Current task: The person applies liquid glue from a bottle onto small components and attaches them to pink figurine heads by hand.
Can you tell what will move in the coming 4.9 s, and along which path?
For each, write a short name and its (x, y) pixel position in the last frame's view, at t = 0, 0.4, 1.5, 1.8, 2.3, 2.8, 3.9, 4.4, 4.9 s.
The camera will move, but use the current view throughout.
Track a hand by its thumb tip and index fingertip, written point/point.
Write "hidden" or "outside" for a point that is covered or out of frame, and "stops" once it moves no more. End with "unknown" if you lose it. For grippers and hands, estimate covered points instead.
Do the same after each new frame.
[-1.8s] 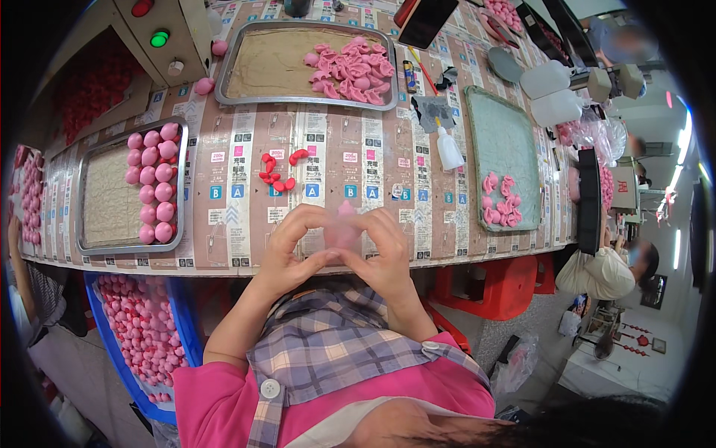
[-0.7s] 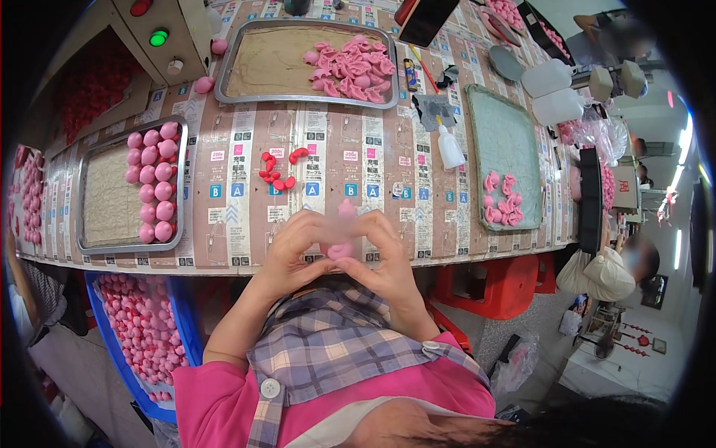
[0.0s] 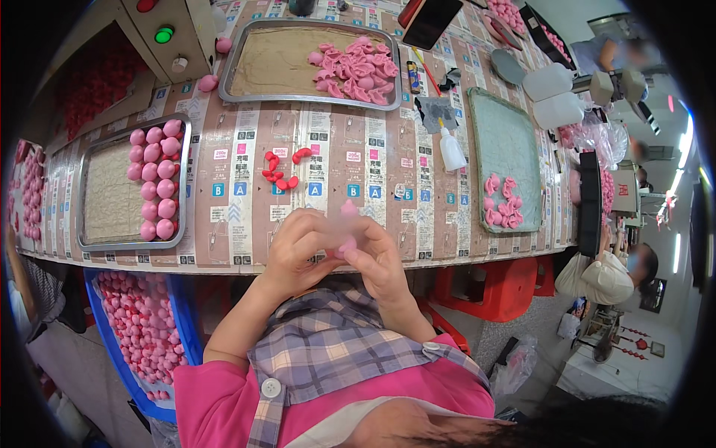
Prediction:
left hand: (343, 257)/(341, 241) (344, 257)/(344, 240) (346, 256)/(346, 241) (349, 257)/(347, 239) (344, 256)/(342, 223) (343, 259)/(343, 222) (345, 258)/(346, 242) (345, 256)/(345, 235) (339, 258)/(346, 244)

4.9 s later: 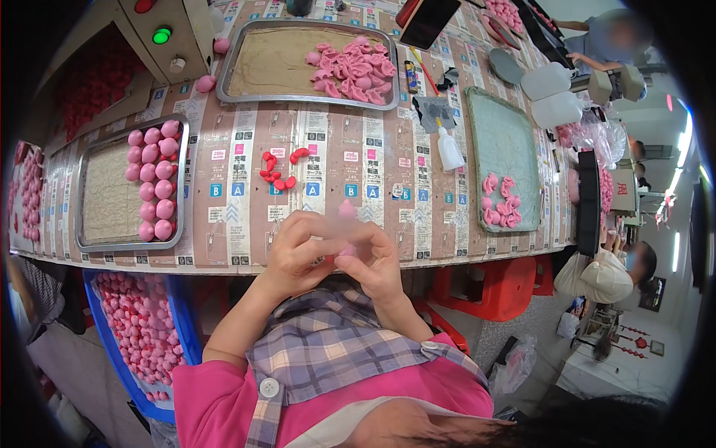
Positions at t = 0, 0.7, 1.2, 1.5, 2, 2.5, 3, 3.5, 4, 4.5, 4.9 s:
pink figurine head: (345, 249) (345, 250) (343, 251) (344, 251) (343, 248) (343, 244) (341, 247) (333, 239) (120, 187) (134, 190) (128, 198)
left hand: (337, 258)/(343, 244) (338, 257)/(345, 243) (338, 258)/(343, 245) (337, 257)/(342, 244) (338, 256)/(342, 242) (336, 254)/(343, 239) (340, 255)/(340, 235) (337, 249)/(331, 218) (140, 184)/(126, 176) (144, 196)/(130, 183) (156, 186)/(150, 177)

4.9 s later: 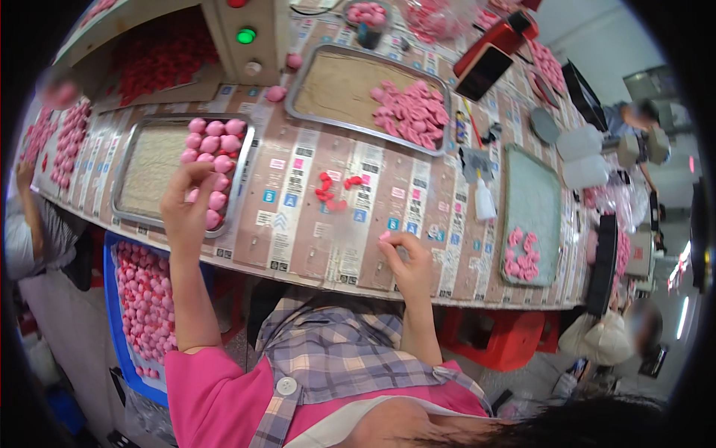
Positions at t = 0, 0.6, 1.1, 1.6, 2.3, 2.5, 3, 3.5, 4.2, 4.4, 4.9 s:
pink figurine head half shell: (386, 239) (389, 246) (382, 241) (366, 240) (340, 227) (348, 230) (373, 251) (385, 264) (372, 253) (379, 257) (377, 260)
small curved red piece: (352, 181) (352, 181) (352, 181) (352, 181) (361, 208) (367, 221) (383, 252) (394, 260) (380, 252) (386, 258) hidden
left hand: (215, 178)/(212, 168) (357, 188)/(359, 170) (368, 243)/(374, 228) (357, 248)/(360, 224) (342, 231)/(350, 216) (351, 233)/(357, 220) (369, 256)/(373, 244) (377, 269)/(382, 256) (363, 259)/(368, 248) (367, 268)/(373, 239) (369, 260)/(377, 245)
right hand: (387, 243)/(390, 241) (380, 249)/(392, 237) (390, 234)/(392, 229) (373, 237)/(378, 233) (365, 217)/(371, 209) (361, 241)/(370, 234) (379, 261)/(382, 243) (385, 267)/(390, 250) (375, 257)/(378, 239) (385, 259)/(386, 241) (374, 271)/(385, 245)

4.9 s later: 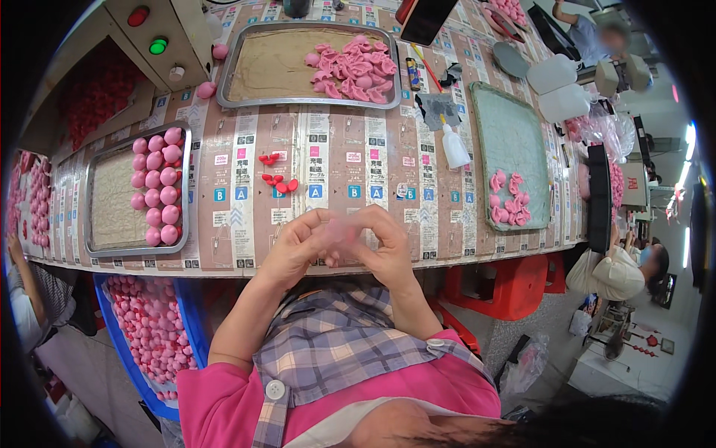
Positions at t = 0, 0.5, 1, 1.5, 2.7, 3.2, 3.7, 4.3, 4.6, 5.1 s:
pink figurine head half shell: (339, 234) (335, 236) (338, 227) (328, 216) (336, 226) stops
small curved red piece: hidden hidden hidden (333, 224) (342, 239) (341, 241) (340, 243) (341, 241) (337, 241) (333, 240)
white glue bottle: (455, 148) (455, 148) (455, 148) (455, 148) (417, 248) (391, 252) (388, 252) (417, 241) (404, 241) (403, 240)
left hand: (330, 236)/(339, 217) (336, 247)/(331, 232) (340, 237)/(335, 223) (322, 221)/(332, 198) (329, 241)/(338, 203) unknown
right hand: (340, 246)/(344, 216) (346, 244)/(343, 228) (347, 241)/(347, 222) (388, 199)/(389, 188) (406, 265)/(433, 225) (359, 269)/(394, 229) (357, 267)/(391, 228) (392, 259)/(425, 222) (378, 253)/(408, 221) (377, 251)/(412, 220)

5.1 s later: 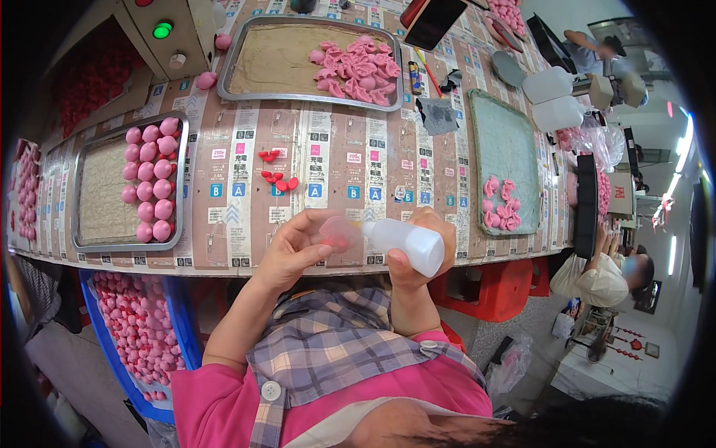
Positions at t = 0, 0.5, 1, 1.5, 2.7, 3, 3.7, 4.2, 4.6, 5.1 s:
pink figurine head half shell: (336, 231) (332, 228) (333, 227) (331, 225) (305, 214) (318, 213) (327, 218) (329, 219) (336, 227) (337, 233)
small curved red piece: (333, 241) (330, 239) (330, 238) (329, 236) (302, 226) (316, 225) (323, 230) (323, 230) (326, 234) (331, 237)
white glue bottle: (406, 243) (419, 244) (410, 252) (412, 263) (454, 155) stops
pink figurine head half shell: hidden hidden hidden hidden hidden (485, 184) (369, 206) (374, 202) (350, 225) (342, 227)
left hand: (331, 249)/(338, 214) (330, 247)/(331, 209) (331, 247)/(332, 210) (329, 244)/(331, 208) (295, 228)/(303, 193) (308, 228)/(316, 195) (315, 231)/(321, 201) (319, 231)/(327, 204) (329, 238)/(336, 213) (335, 246)/(337, 218)
right hand: (382, 254)/(416, 224) (395, 257)/(425, 224) (383, 261)/(415, 234) (379, 276)/(417, 246) (487, 163)/(494, 156) (485, 186)/(487, 181) (375, 209)/(377, 195) (374, 209)/(382, 198) (347, 241)/(352, 215) (347, 245)/(350, 219)

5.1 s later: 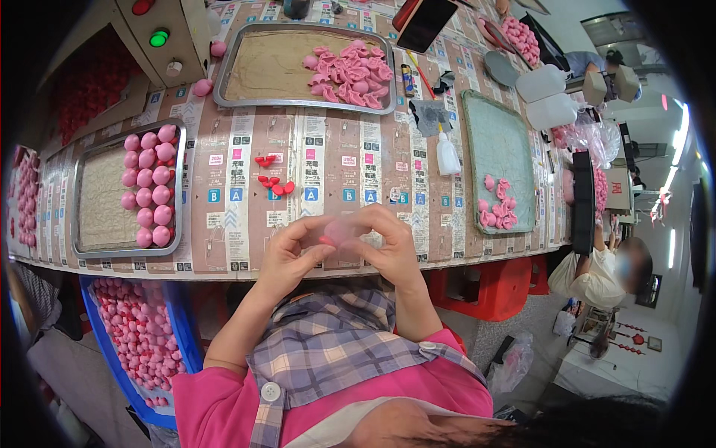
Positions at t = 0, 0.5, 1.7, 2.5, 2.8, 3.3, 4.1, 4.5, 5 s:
pink figurine head half shell: (333, 235) (325, 246) (323, 261) (325, 247) (328, 253) stops
small curved red piece: (327, 240) hidden hidden (315, 240) (316, 245) stops
pink figurine head half shell: (338, 230) (328, 239) (326, 252) (330, 242) (331, 247) stops
left hand: (331, 249)/(332, 220) (315, 253)/(322, 229) (300, 251)/(310, 245) (330, 258)/(329, 210) (332, 263)/(333, 225) (334, 266)/(335, 234) stops
right hand: (343, 247)/(346, 221) (324, 260)/(327, 223) (318, 276)/(325, 240) (332, 259)/(332, 234) (331, 261)/(333, 237) (332, 265)/(333, 251) (332, 267)/(332, 252) (333, 266)/(333, 250) (335, 266)/(337, 241)

